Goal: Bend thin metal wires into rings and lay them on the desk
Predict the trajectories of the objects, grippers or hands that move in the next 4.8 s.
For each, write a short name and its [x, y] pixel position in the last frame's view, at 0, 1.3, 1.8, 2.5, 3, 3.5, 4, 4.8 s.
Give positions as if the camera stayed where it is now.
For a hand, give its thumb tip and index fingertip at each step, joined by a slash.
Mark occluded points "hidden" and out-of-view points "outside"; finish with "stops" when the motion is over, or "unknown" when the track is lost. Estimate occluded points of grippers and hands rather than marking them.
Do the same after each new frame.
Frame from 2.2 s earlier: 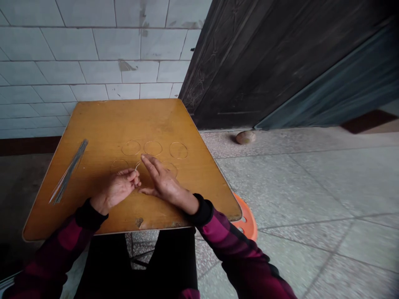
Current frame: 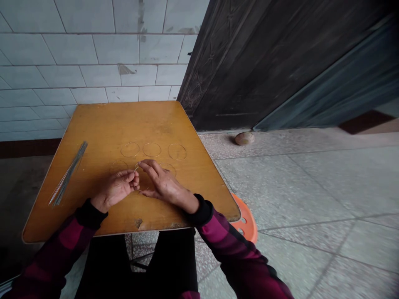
left hand: [133, 175]/[135, 175] [131, 172]/[127, 179] [131, 173]/[128, 179] [133, 174]/[130, 179] [133, 175]/[131, 180] [133, 174]/[130, 178] [133, 175]/[131, 181] [136, 176]/[134, 180]
right hand: [140, 192]/[137, 163] [145, 200]/[147, 152] [147, 194]/[151, 150] [140, 203]/[146, 156] [141, 203]/[146, 156] [155, 191]/[152, 148] [139, 203]/[140, 159] [137, 191]/[143, 154]

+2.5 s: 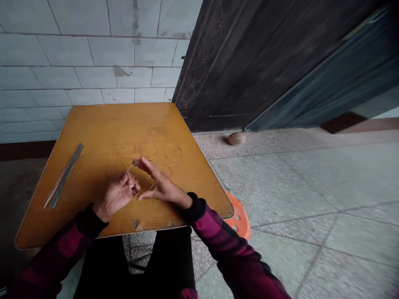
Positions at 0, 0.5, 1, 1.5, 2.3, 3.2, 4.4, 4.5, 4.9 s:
thin metal wire: [140, 179] [142, 180] [140, 177] [141, 178] [135, 174] [137, 177] [161, 173] [166, 173] [159, 179]
left hand: [130, 175]/[127, 180] [130, 176]/[128, 180] [130, 175]/[127, 179] [130, 176]/[128, 182] [133, 176]/[131, 181] [134, 177]/[131, 184] [134, 176]/[138, 176] [136, 178]/[139, 177] [146, 187]/[149, 187]
right hand: [138, 203]/[143, 157] [138, 204]/[143, 157] [152, 190]/[148, 148] [137, 203]/[137, 159] [134, 191]/[140, 155] [134, 191]/[130, 168] [173, 172]/[171, 167] [182, 172]/[180, 166] [172, 180]/[172, 173]

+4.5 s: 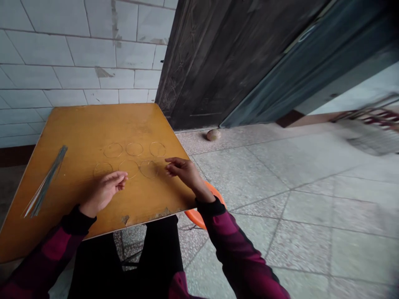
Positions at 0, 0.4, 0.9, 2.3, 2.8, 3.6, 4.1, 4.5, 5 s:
thin metal wire: [152, 169] [146, 175] [140, 177] [133, 193] [132, 197] [133, 196] [134, 190] [133, 187] [138, 185]
left hand: [124, 176]/[126, 175] [133, 183]/[136, 183] [130, 184]/[132, 185] [126, 179]/[126, 186] [129, 184]/[127, 191] [125, 183]/[140, 187] [119, 189]/[138, 175] [133, 205]/[137, 171] [127, 202]/[134, 171]
right hand: [166, 166]/[164, 162] [157, 175]/[157, 169] [147, 178]/[147, 175] [141, 187]/[141, 195] [135, 185]/[131, 182] [140, 184]/[135, 185] [142, 179]/[139, 181] [142, 177]/[142, 181] [147, 176]/[147, 180]

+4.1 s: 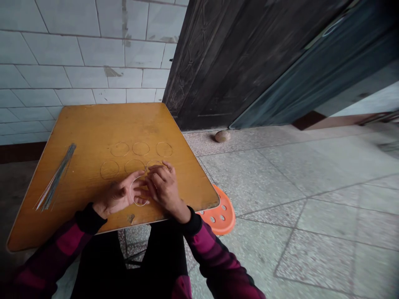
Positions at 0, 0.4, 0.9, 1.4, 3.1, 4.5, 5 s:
thin metal wire: [141, 189] [140, 186] [145, 184] [180, 171] [174, 166] stops
left hand: [126, 187]/[145, 174] [140, 204]/[144, 171] [133, 200]/[140, 170] [138, 189]/[138, 168] unknown
right hand: [149, 178]/[145, 181] [149, 177]/[148, 181] [154, 176]/[153, 180] [185, 163]/[184, 167] [145, 221]/[139, 219] stops

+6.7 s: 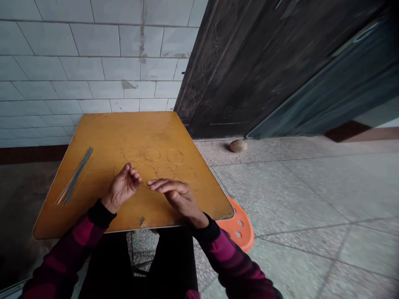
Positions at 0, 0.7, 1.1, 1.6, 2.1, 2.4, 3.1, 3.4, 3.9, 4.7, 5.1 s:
thin metal wire: [140, 174] [145, 166] [144, 177] [145, 188] [144, 190] [144, 192] [145, 196] [144, 194] [145, 191] stops
left hand: [131, 164]/[130, 166] [123, 160]/[126, 175] [129, 170]/[128, 180] [136, 177]/[136, 188] [140, 182]/[133, 194] [142, 185]/[140, 194] [143, 191]/[143, 198] [141, 187]/[143, 194] [143, 183]/[144, 189] [143, 181]/[140, 186] [142, 183]/[140, 184]
right hand: [170, 193]/[157, 193] [172, 157]/[165, 182] [159, 164]/[158, 183] [154, 175]/[154, 194] [148, 180]/[155, 197] [146, 183]/[157, 198] [144, 190]/[151, 203] [146, 186]/[145, 194] [149, 179]/[147, 188] [152, 180]/[145, 181] [150, 181]/[142, 180]

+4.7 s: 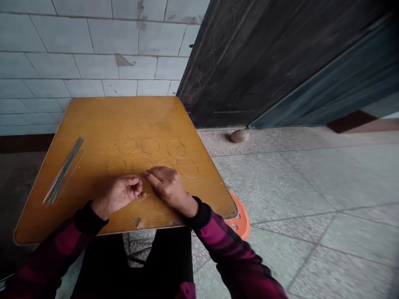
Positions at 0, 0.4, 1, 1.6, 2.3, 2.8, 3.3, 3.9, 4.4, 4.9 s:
left hand: [138, 180]/[135, 184] [138, 181]/[135, 182] [139, 180]/[138, 184] [136, 176]/[136, 182] [133, 176]/[138, 182] [128, 170]/[144, 179] [130, 175]/[146, 172] [131, 173]/[147, 170] [132, 183]/[147, 169] [135, 187]/[146, 165]
right hand: [148, 178]/[141, 178] [146, 180]/[138, 177] [148, 178]/[146, 182] [150, 175]/[150, 181] [146, 177]/[148, 180] [147, 175]/[150, 180] [147, 176]/[150, 180] [148, 175]/[149, 179] [151, 175]/[152, 180] [152, 173]/[153, 179]

